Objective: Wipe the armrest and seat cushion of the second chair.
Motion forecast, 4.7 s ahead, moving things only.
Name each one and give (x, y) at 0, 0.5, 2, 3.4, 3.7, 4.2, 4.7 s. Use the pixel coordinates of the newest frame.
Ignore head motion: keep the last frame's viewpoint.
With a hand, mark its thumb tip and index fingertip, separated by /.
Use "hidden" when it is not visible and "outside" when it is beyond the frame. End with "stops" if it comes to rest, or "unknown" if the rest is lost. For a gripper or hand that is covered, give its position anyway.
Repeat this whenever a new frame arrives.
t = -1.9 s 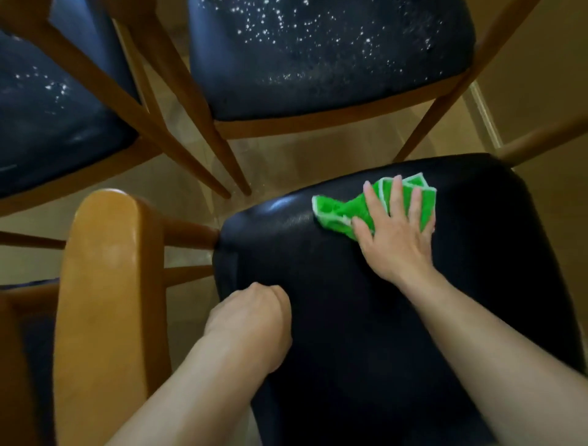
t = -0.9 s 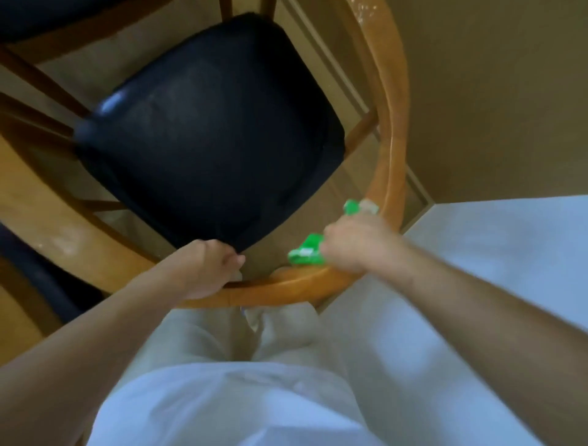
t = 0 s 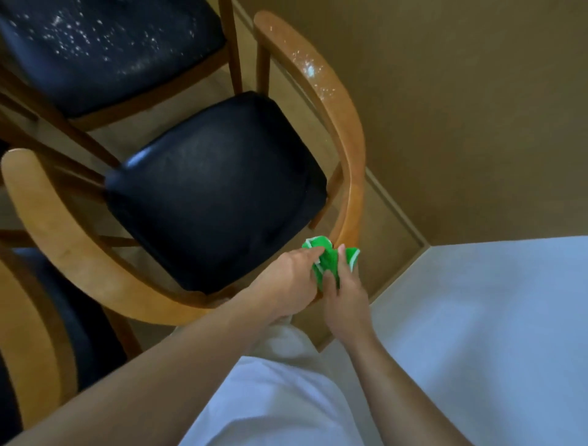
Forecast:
green cleaning cloth with white edging: (331, 260) (347, 203) (278, 29) (277, 64) (280, 69) (238, 98) (272, 126)
left hand: (312, 266)/(324, 242) (340, 211)/(345, 194) (294, 49)/(291, 29) (275, 111)/(262, 113) (269, 145)/(260, 152) (269, 158)/(261, 164) (261, 174)/(253, 178)
right hand: (326, 271)/(340, 242) (342, 209)/(366, 183) (273, 37)/(268, 22) (282, 77)/(288, 70) (277, 78)/(284, 65) (242, 102)/(238, 87) (274, 134)/(278, 122)

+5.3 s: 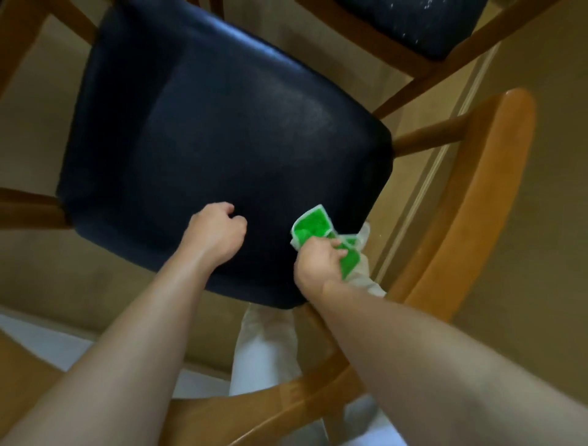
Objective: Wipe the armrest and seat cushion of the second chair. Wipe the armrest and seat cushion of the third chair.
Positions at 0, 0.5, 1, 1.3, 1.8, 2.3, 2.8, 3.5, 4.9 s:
green cleaning cloth with white edging: (324, 237) (304, 301) (383, 157) outside outside outside outside outside outside
left hand: (238, 213)/(230, 200) (220, 237)/(212, 224) (367, 187)/(337, 122) outside/(568, 66) outside outside outside outside outside
right hand: (311, 253)/(315, 247) (305, 274)/(300, 272) (403, 125)/(376, 138) outside outside outside outside outside outside

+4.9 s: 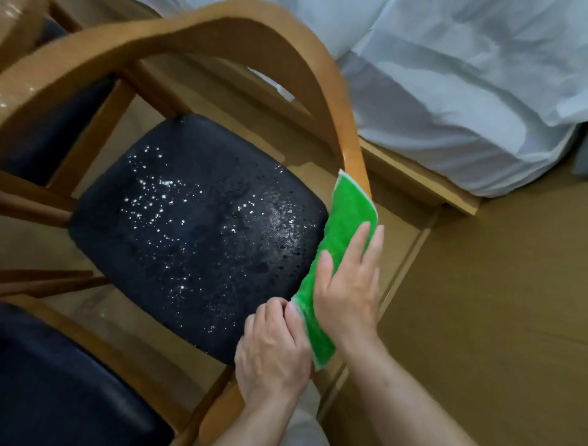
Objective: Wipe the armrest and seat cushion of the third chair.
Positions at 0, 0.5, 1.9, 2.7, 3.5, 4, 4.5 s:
green cleaning cloth with white edging: (338, 262) (343, 188) (306, 87) (236, 37) (250, 46) (215, 33) (73, 62)
left hand: (290, 305)/(293, 316) (288, 301)/(296, 319) (343, 167)/(347, 195) (336, 164)/(346, 193) (286, 119)/(281, 123) (214, 53)/(212, 45) (98, 42)/(61, 33)
right hand: (324, 251)/(364, 224) (340, 168)/(365, 154) (318, 38)/(300, 81) (214, 30)/(204, 11) (260, 78)/(240, 91) (187, 41)/(150, 10) (39, 59)/(26, 64)

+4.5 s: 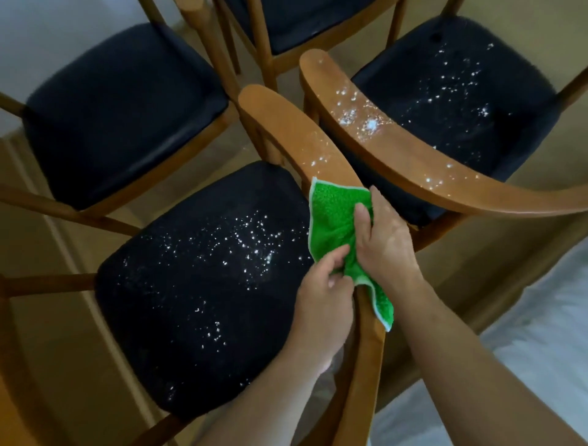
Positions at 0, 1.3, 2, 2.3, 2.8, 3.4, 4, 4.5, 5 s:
green cleaning cloth with white edging: (345, 239) (315, 185) (290, 139) (259, 121) (261, 164) (252, 186) (141, 250) (172, 227) (212, 205)
left hand: (349, 278)/(361, 245) (245, 254)/(253, 242) (193, 213)/(202, 203) (170, 231)/(178, 224) (140, 239)/(145, 232) (123, 311)/(99, 269) (116, 316)/(115, 295) (126, 323)/(111, 316) (137, 300)/(118, 297)
right hand: (357, 205)/(371, 185) (308, 206)/(310, 161) (307, 179)/(269, 132) (262, 159)/(237, 114) (260, 168)/(247, 146) (238, 189)/(249, 172) (117, 262)/(116, 246) (158, 237)/(156, 219) (194, 206)/(199, 190)

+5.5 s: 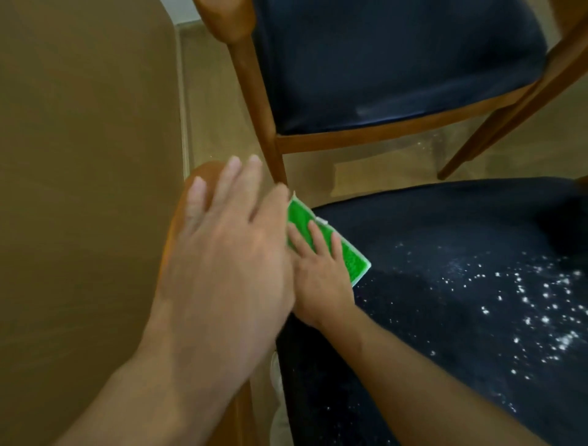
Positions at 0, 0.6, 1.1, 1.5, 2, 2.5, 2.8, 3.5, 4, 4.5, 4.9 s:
green cleaning cloth with white edging: (317, 244) (342, 228) (330, 314) (489, 232) (402, 288) outside (441, 318) (479, 319) outside (446, 356) (488, 347)
left hand: (271, 238)/(274, 194) (247, 233)/(244, 163) (253, 228)/(247, 155) (339, 295)/(345, 224) (323, 308)/(312, 253) (349, 294)/(341, 298) (345, 299)/(333, 289) (339, 300)/(327, 281) (339, 297)/(329, 282) (338, 298)/(326, 295) (337, 303)/(327, 286)
right hand: (276, 266)/(272, 230) (318, 232)/(320, 202) (320, 346)/(304, 309) (467, 234)/(483, 207) (395, 310)/(383, 275) (556, 270)/(580, 245) (421, 345)/(410, 304) (448, 329)/(460, 287) outside (430, 384)/(429, 338) (514, 339)/(504, 328)

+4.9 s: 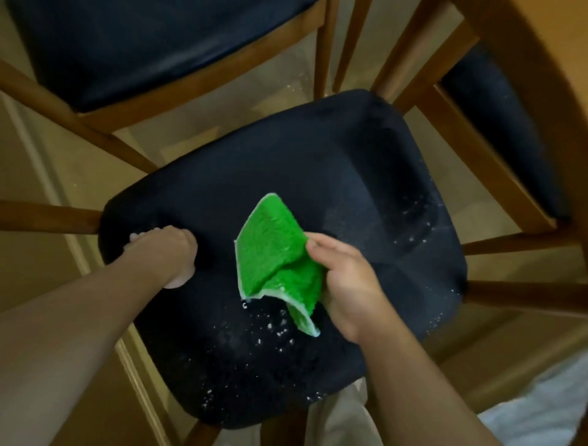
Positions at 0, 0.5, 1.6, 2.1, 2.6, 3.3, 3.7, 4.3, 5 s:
green cleaning cloth with white edging: (278, 259) (304, 253) (323, 277) (335, 266) (388, 233) (407, 183) (275, 195) (340, 161) (246, 233)
left hand: (176, 267)/(172, 254) (171, 268)/(170, 244) (173, 271)/(171, 234) (181, 270)/(175, 258) (167, 275)/(168, 254) (181, 268)/(179, 252) (177, 264)/(172, 249) (177, 265)/(165, 241) (104, 299)/(87, 248)
right hand: (302, 245)/(285, 239) (312, 251)/(325, 226) (359, 349)/(319, 334) (300, 267)/(303, 230) (352, 224)/(381, 193) (419, 143)/(427, 148) (240, 191)/(250, 154) (315, 161)/(319, 127) (215, 245)/(214, 207)

